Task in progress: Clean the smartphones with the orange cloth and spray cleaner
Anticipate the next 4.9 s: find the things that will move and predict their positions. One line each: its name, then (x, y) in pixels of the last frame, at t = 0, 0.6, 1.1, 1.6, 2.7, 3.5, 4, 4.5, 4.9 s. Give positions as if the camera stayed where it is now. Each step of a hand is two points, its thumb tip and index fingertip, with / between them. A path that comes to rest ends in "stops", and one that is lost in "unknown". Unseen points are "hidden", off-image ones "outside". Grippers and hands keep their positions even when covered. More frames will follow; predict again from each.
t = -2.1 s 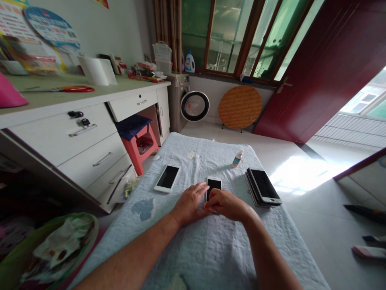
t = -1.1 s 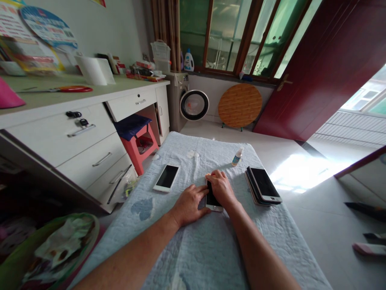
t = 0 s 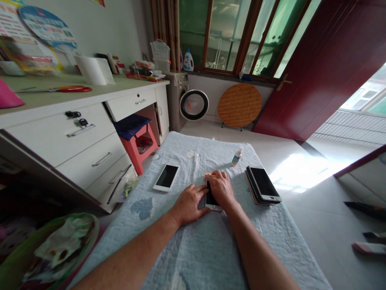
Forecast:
small orange cloth: (207, 176) (219, 176) (211, 191) (213, 196) (218, 194) (216, 184) (217, 178) (209, 176) (218, 177)
right hand: (209, 180)/(205, 180) (220, 179)/(216, 180) (216, 193)/(212, 200) (216, 197)/(210, 202) (222, 198)/(215, 197) (218, 186)/(214, 187) (218, 179)/(214, 179) (214, 180)/(209, 182) (220, 180)/(215, 181)

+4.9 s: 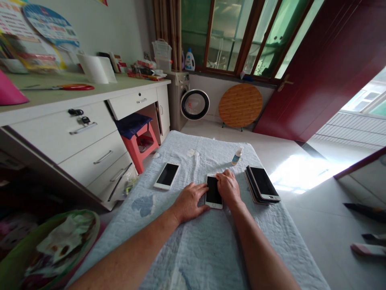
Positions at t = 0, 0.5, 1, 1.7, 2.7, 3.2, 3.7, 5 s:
small orange cloth: (218, 176) (207, 174) (219, 175) (211, 179) (216, 207) (210, 206) (221, 207) (219, 204)
right hand: (220, 179)/(215, 180) (210, 179)/(205, 178) (221, 177)/(217, 178) (214, 183)/(209, 185) (218, 208)/(211, 209) (213, 205)/(207, 208) (224, 208)/(218, 210) (223, 203)/(217, 204)

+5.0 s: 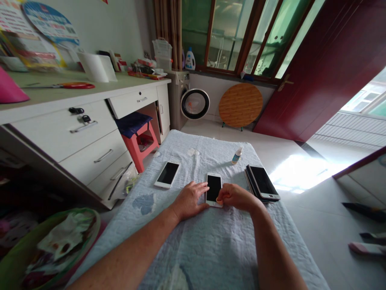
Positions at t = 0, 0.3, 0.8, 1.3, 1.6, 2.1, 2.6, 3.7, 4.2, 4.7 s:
small orange cloth: (220, 202) (222, 207) (220, 187) (220, 175) (214, 173) (208, 178) (205, 202) (213, 172) (220, 176) (222, 192)
left hand: (209, 207)/(210, 190) (207, 206)/(210, 189) (208, 206)/(211, 189) (208, 207)/(211, 189) (209, 207)/(211, 189) (209, 206)/(211, 182) (209, 205)/(209, 181) (210, 206)/(212, 191) stops
right hand: (223, 201)/(217, 203) (224, 206)/(220, 209) (221, 187)/(219, 188) (224, 178)/(218, 176) (217, 176)/(212, 174) (213, 181)/(205, 180) (209, 201)/(203, 206) (216, 177)/(211, 175) (223, 181)/(219, 179) (226, 194)/(222, 195)

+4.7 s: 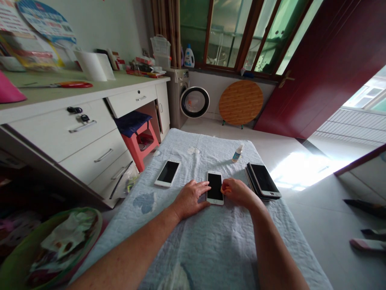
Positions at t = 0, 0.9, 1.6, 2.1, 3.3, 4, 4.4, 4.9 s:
small orange cloth: (223, 190) (209, 200) (209, 193) (209, 184) (211, 173) (218, 200) (216, 179) (220, 177)
left hand: (209, 205)/(212, 189) (210, 204)/(211, 189) (211, 204)/(211, 180) (210, 205)/(210, 180) (210, 205)/(211, 189) stops
right hand: (226, 192)/(223, 193) (213, 200)/(211, 203) (213, 194)/(207, 197) (212, 185)/(207, 187) (213, 177)/(210, 180) (221, 202)/(215, 202) (219, 182)/(215, 182) (222, 179)/(218, 180)

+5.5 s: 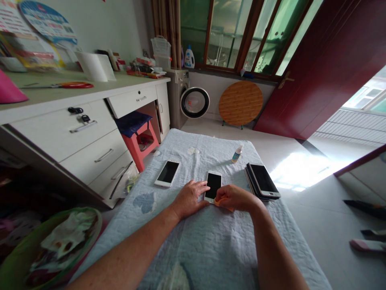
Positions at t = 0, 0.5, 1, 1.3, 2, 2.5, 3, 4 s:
small orange cloth: (218, 202) (218, 188) (223, 181) (223, 189) (223, 195) (222, 180) (224, 172) (215, 169)
right hand: (221, 205)/(217, 206) (219, 190)/(218, 192) (223, 183)/(222, 188) (223, 191)/(225, 198) (224, 198)/(228, 204) (222, 180)/(223, 189) (223, 175)/(221, 175) (217, 170)/(216, 173)

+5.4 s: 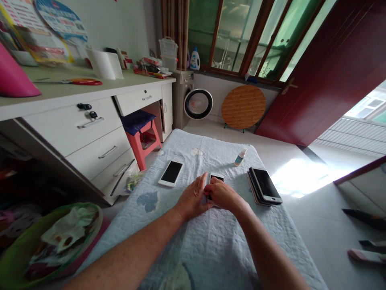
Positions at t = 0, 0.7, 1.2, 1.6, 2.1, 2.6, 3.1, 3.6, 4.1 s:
small orange cloth: hidden hidden (215, 196) (223, 190) (224, 190) (225, 190) (222, 199) (222, 199) (216, 206)
left hand: (210, 205)/(208, 174) (211, 204)/(209, 174) (212, 204)/(213, 187) (213, 205)/(215, 190) (209, 200)/(215, 189) (207, 198)/(214, 188) (210, 200)/(212, 186) (207, 201)/(211, 186) (207, 200)/(213, 189)
right hand: (209, 195)/(207, 197) (209, 194)/(207, 197) (219, 198)/(214, 202) (225, 192)/(222, 191) (223, 189)/(221, 189) (222, 189)/(220, 190) (226, 202)/(223, 204) (224, 200)/(222, 203) (220, 205)/(220, 207)

